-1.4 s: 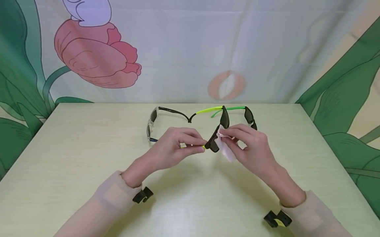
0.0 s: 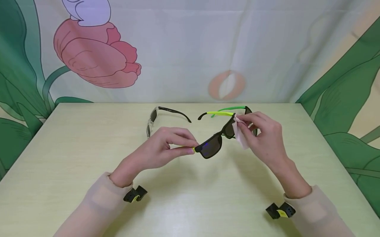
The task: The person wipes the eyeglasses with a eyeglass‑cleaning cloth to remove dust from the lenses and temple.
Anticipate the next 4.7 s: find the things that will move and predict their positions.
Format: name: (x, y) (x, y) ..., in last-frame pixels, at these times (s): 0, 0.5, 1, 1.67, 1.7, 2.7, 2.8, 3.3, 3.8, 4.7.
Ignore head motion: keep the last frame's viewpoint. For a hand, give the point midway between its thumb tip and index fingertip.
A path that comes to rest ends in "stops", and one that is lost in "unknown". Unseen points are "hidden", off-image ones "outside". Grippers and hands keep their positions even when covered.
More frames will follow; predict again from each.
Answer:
black sunglasses with neon yellow temples: (221, 133) (220, 132) (219, 132) (217, 135) (217, 135) (218, 134) (217, 134) (215, 137) (214, 141) (216, 151)
pale pink cleaning cloth: (240, 133) (232, 141) (230, 141) (234, 139) (233, 140) (232, 141) (232, 139) (236, 136) (234, 135) (223, 151)
left hand: (191, 148) (191, 148) (191, 149) (188, 150) (188, 149) (189, 149) (188, 150) (185, 150) stops
right hand: (229, 121) (222, 127) (220, 126) (224, 125) (223, 125) (220, 126) (221, 126) (226, 123) (223, 125) (214, 148)

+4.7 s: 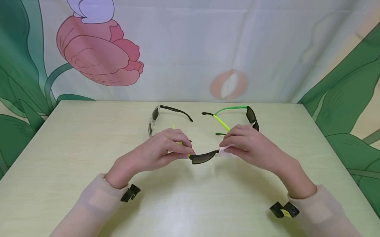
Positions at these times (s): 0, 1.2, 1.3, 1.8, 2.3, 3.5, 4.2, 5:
black sunglasses with neon yellow temples: (218, 151) (215, 141) (215, 140) (216, 142) (215, 142) (222, 143) stops
pale pink cleaning cloth: (224, 151) (224, 142) (223, 142) (222, 142) (221, 141) (210, 149) (210, 148) (208, 145)
left hand: (186, 151) (184, 128) (185, 130) (187, 134) (186, 135) (193, 140) stops
right hand: (215, 148) (216, 138) (216, 138) (217, 139) (216, 138) (200, 141) (201, 140) (202, 146)

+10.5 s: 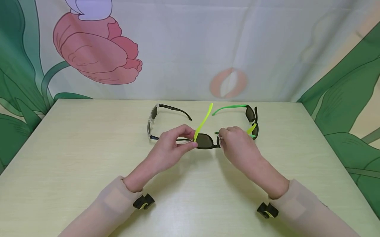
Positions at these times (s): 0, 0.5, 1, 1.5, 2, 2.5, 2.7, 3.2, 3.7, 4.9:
black sunglasses with neon yellow temples: (216, 145) (214, 147) (212, 148) (214, 148) (212, 148) (208, 144) (207, 143) (209, 144) (210, 144) (199, 143)
pale pink cleaning cloth: (221, 140) (223, 141) (222, 142) (221, 143) (222, 143) (225, 145) (229, 140) (237, 127) (234, 128) (228, 137)
left hand: (192, 140) (191, 141) (189, 141) (191, 141) (189, 141) (184, 138) (183, 137) (184, 138) (184, 139) (177, 128)
right hand: (216, 138) (221, 138) (219, 139) (215, 139) (218, 142) (219, 137) (222, 128) (232, 116) (229, 118) (222, 127)

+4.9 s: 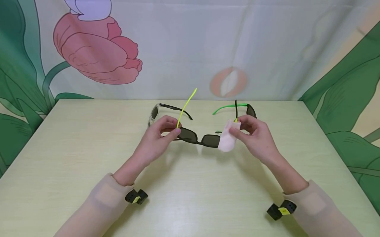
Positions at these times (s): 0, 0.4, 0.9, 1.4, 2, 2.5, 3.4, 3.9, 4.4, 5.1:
black sunglasses with neon yellow temples: (200, 142) (198, 143) (196, 137) (191, 135) (186, 130) (182, 126) (181, 129) (184, 132) stops
pale pink cleaning cloth: (229, 136) (228, 136) (227, 133) (223, 135) (218, 136) (220, 142) (224, 142) (212, 153) stops
left hand: (177, 128) (176, 124) (183, 133) (184, 128) (182, 122) (178, 119) (179, 122) (181, 124) stops
right hand: (222, 127) (222, 126) (223, 124) (219, 127) (215, 130) (215, 132) (214, 138) (207, 149) (204, 149) (207, 151)

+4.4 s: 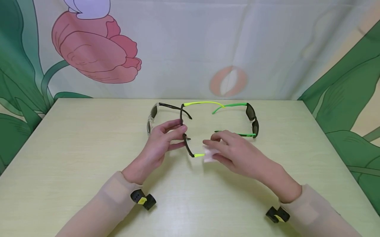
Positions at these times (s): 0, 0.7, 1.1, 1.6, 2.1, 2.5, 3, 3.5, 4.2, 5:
pale pink cleaning cloth: (210, 155) (212, 154) (204, 156) (202, 158) (206, 161) (215, 159) (219, 156) (213, 157) (201, 158) (213, 157)
right hand: (203, 148) (207, 150) (200, 152) (198, 155) (203, 157) (209, 155) (212, 152) (208, 153) (198, 153) (207, 152)

